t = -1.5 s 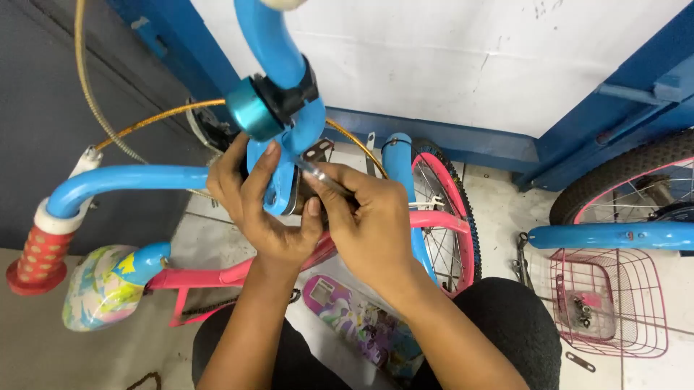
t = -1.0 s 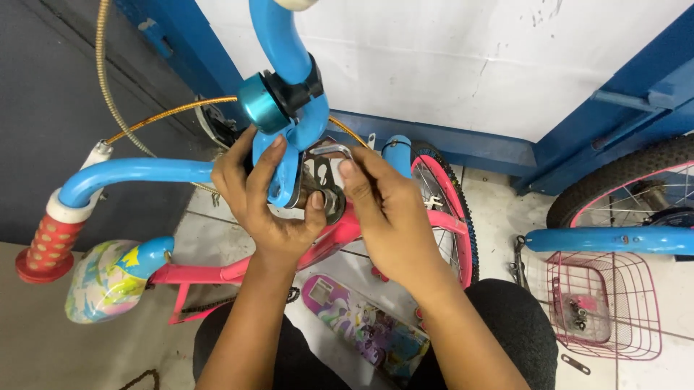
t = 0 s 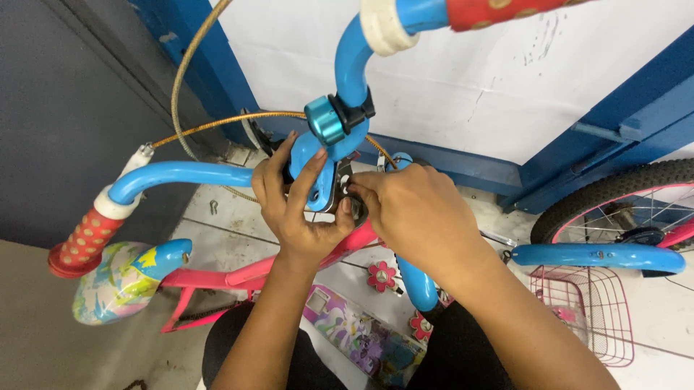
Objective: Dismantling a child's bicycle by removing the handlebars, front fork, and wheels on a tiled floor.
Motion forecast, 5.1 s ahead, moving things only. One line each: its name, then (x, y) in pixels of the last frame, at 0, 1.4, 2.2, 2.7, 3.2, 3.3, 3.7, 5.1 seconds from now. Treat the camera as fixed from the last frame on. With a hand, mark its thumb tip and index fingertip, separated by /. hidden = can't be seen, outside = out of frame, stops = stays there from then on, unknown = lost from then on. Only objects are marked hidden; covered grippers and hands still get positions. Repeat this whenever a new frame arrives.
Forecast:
long silver hex key: (486, 234) (481, 152) (415, 112) (413, 108) (380, 99) (377, 90) (384, 97) (370, 85)
pink child's bicycle with blue handlebars: (313, 171) (312, 164) (311, 161) (314, 163) (316, 165) (315, 167) (318, 164) (316, 157)
right hand: (369, 190)/(364, 196) (358, 186)/(361, 171) (348, 181)/(343, 176) (347, 183)/(351, 179) (349, 195)/(355, 189) (357, 195)/(352, 186) (346, 183)/(349, 175) (345, 181)/(350, 174)

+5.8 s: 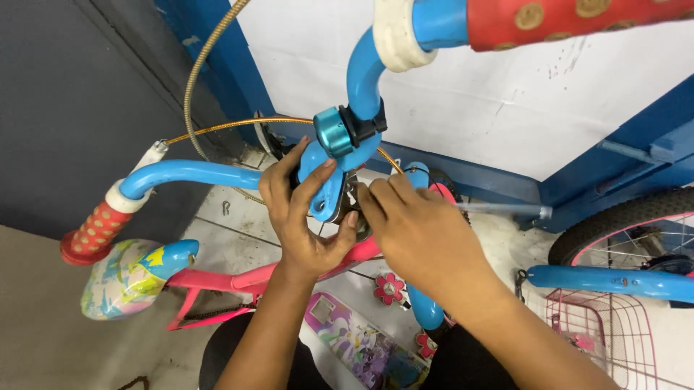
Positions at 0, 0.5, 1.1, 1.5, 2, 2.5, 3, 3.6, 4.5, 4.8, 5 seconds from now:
long silver hex key: (472, 208) (474, 254) (481, 221) (457, 173) (429, 117) (432, 122) (470, 154) (486, 217) (464, 289) (447, 302) (448, 300)
pink child's bicycle with blue handlebars: (323, 175) (321, 178) (319, 177) (322, 176) (328, 179) (321, 195) (314, 179) (314, 177) (323, 182) (324, 182) (319, 180)
left hand: (359, 211)/(334, 160) (328, 226)/(334, 163) (320, 226)/(336, 162) (324, 228)/(340, 158) (344, 234)/(345, 165) (353, 237)/(337, 178) (341, 216)/(325, 164) (343, 213)/(326, 157) (354, 221)/(337, 161) (352, 218)/(337, 162) (347, 218)/(335, 162)
right hand: (380, 216)/(369, 182) (378, 221)/(380, 197) (369, 208)/(366, 192) (357, 193)/(350, 182) (352, 176)/(370, 188) (355, 186)/(377, 193) (354, 205)/(360, 204) (384, 214)/(371, 186) (368, 235)/(366, 200) (358, 229)/(365, 193) (359, 242)/(359, 196)

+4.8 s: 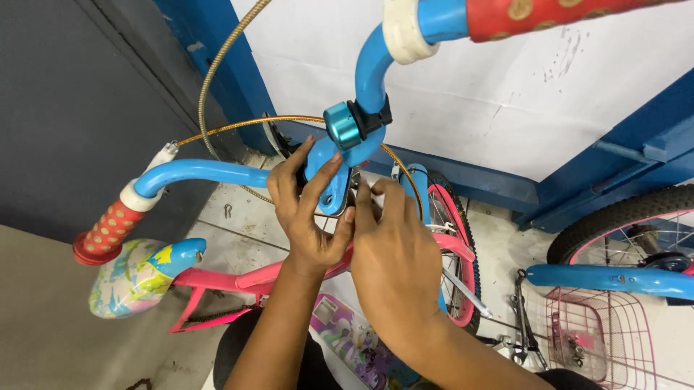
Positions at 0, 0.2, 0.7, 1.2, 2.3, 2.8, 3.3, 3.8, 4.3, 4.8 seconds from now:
long silver hex key: (450, 277) (451, 277) (481, 210) (480, 164) (419, 106) (379, 100) (423, 121) (430, 128) (402, 110) (362, 180)
pink child's bicycle with blue handlebars: (329, 173) (323, 171) (323, 170) (320, 165) (323, 153) (336, 167) (323, 165) (317, 169) (309, 164) (309, 166)
left hand: (356, 205)/(340, 155) (351, 205)/(337, 154) (351, 206)/(332, 154) (351, 191)/(327, 146) (348, 191)/(305, 124) (353, 194)/(322, 140) (345, 195)/(312, 138) (340, 202)/(309, 136) (339, 195)/(302, 131) (339, 199)/(303, 138)
right hand: (362, 217)/(367, 182) (364, 229)/(361, 186) (386, 208)/(370, 180) (377, 199)/(356, 176) (361, 177)/(352, 168) (369, 187)/(361, 190) (354, 192)/(355, 181) (341, 178)/(345, 174) (331, 177)/(333, 170) (340, 186)/(334, 169)

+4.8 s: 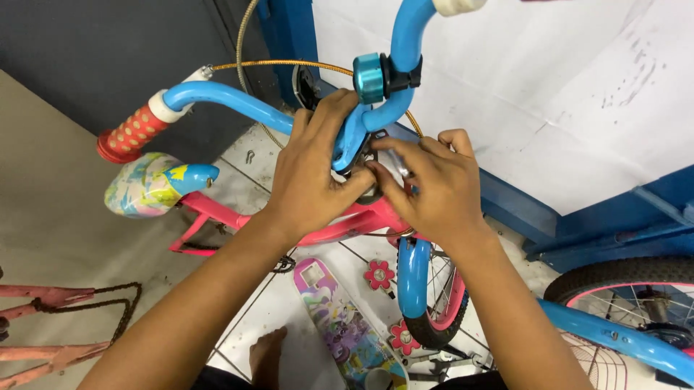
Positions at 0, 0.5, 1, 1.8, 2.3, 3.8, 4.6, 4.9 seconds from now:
long silver hex key: (399, 168) (393, 170) (402, 171) (393, 165) (394, 169) (405, 161) (408, 155) (410, 156)
left hand: (367, 176)/(359, 98) (368, 181)/(365, 100) (368, 180)/(366, 97) (364, 180)/(321, 143) (366, 182)/(329, 153) (370, 174)/(346, 136) stops
right hand: (374, 164)/(376, 144) (371, 158)/(370, 148) (375, 164)/(381, 146) (376, 156)/(373, 142) (364, 150)/(369, 139) (379, 149)/(380, 135) stops

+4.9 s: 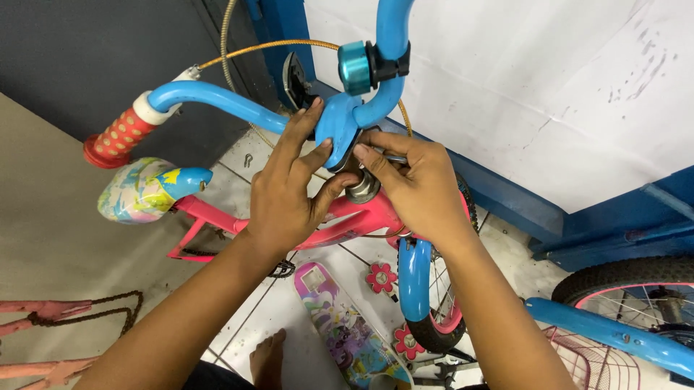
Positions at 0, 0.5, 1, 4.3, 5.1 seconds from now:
long silver hex key: (395, 158) (418, 158) hidden (424, 341) (422, 269)
pink child's bicycle with blue handlebars: (338, 125) (349, 118) (392, 137) hidden (365, 162)
left hand: (358, 178)/(329, 144) (364, 169)/(333, 137) (396, 172)/(360, 102) unknown
right hand: (362, 156)/(359, 146) (382, 150)/(382, 141) (416, 266)/(436, 238) (406, 312)/(403, 308) (387, 254)/(396, 215)

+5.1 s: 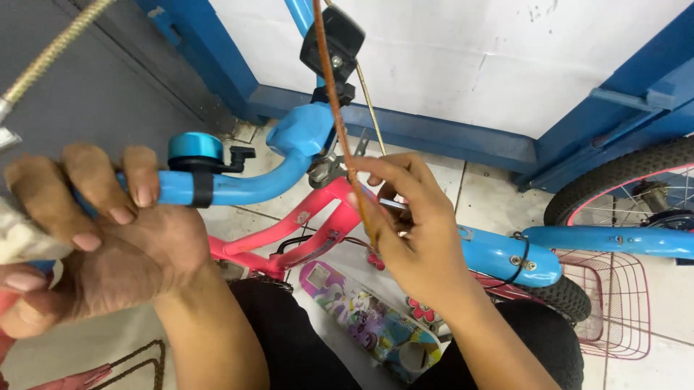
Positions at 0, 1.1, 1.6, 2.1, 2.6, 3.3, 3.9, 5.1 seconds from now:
long silver hex key: (394, 204) (430, 210) (399, 196) (371, 184) (366, 195) (356, 196) (354, 171) (467, 162)
pink child's bicycle with blue handlebars: (303, 131) (291, 142) (290, 143) (301, 137) (289, 147) (289, 149) (283, 141) (285, 136)
left hand: (28, 297)/(44, 260) (26, 320)/(55, 260) (22, 326)/(56, 261) (36, 303)/(11, 198) (119, 288)/(107, 210) (305, 180)/(204, 167) (284, 163)/(172, 171) (290, 161)/(191, 161)
right hand: (361, 204)/(353, 168) (323, 170)/(319, 152) (313, 182)/(322, 164) (315, 182)/(329, 166) (310, 188)/(317, 173) (313, 196)/(314, 180) (360, 186)/(346, 126) (356, 192)/(350, 189)

